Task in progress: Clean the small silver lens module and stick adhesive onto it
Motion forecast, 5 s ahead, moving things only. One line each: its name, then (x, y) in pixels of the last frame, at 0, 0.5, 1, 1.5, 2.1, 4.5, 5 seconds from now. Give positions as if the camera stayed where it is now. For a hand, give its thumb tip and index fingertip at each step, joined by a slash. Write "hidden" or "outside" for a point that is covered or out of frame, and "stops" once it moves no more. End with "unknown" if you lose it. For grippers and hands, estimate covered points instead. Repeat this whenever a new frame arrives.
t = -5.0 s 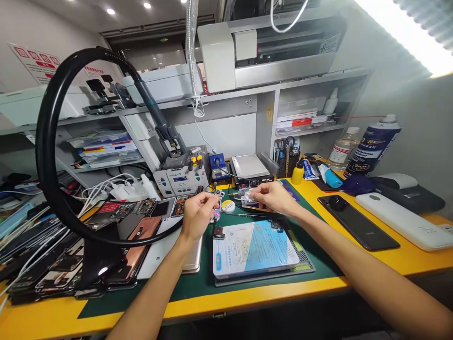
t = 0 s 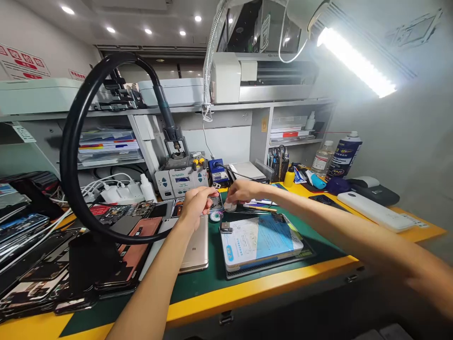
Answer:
small silver lens module: (216, 190) (226, 192) (227, 196) hidden hidden hidden hidden
gold-handled craft knife: (258, 206) (260, 208) (267, 192) (273, 187) (277, 186) (268, 210) (268, 210)
left hand: (216, 186)/(217, 187) (226, 194)/(225, 199) (226, 198)/(225, 202) (239, 212)/(236, 219) (240, 211)/(237, 219) (133, 181)/(140, 183) unknown
right hand: (227, 202)/(229, 201) (261, 210)/(262, 209) (270, 196)/(270, 200) (273, 190)/(274, 193) (275, 191)/(275, 192) unknown

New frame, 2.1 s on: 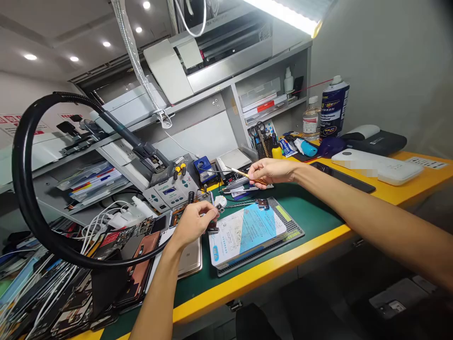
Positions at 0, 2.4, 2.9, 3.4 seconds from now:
gold-handled craft knife: (246, 176) (222, 214) stops
left hand: (218, 210)/(217, 218) (111, 213)/(120, 212) unknown

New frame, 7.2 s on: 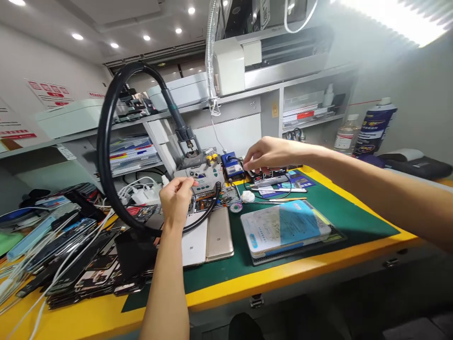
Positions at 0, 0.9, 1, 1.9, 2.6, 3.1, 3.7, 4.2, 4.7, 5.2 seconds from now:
small silver lens module: hidden (234, 188) (255, 192) (276, 195) (282, 212) (279, 207) stops
gold-handled craft knife: (287, 200) (287, 200) (287, 200) (291, 196) (301, 170) (298, 168) (289, 190) stops
left hand: (195, 179)/(196, 183) (231, 185)/(229, 190) (255, 193)/(252, 199) (277, 195)/(273, 206) (280, 211)/(281, 220) (278, 209)/(276, 218) stops
right hand: (246, 170)/(248, 171) (305, 167)/(312, 175) (303, 168)/(309, 176) (303, 196)/(303, 197) (296, 167)/(301, 172) (289, 174)/(293, 180) (284, 201)/(293, 205) (286, 202)/(290, 204) (287, 202)/(290, 203) (284, 197)/(289, 199)

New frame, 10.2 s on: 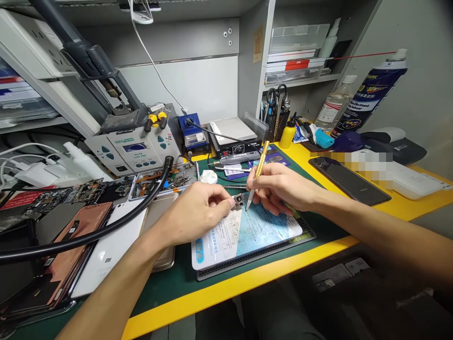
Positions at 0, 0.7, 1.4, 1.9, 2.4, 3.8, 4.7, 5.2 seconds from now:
gold-handled craft knife: (258, 175) (257, 175) (296, 249) (290, 252) (289, 257) (294, 257) (318, 218) (303, 206)
right hand: (249, 187)/(253, 190) (248, 189)/(254, 195) (285, 236)/(260, 230) (281, 239)/(256, 230) (280, 247)/(256, 236) (283, 245)/(259, 242) (288, 227)/(275, 218) (285, 212)/(277, 213)

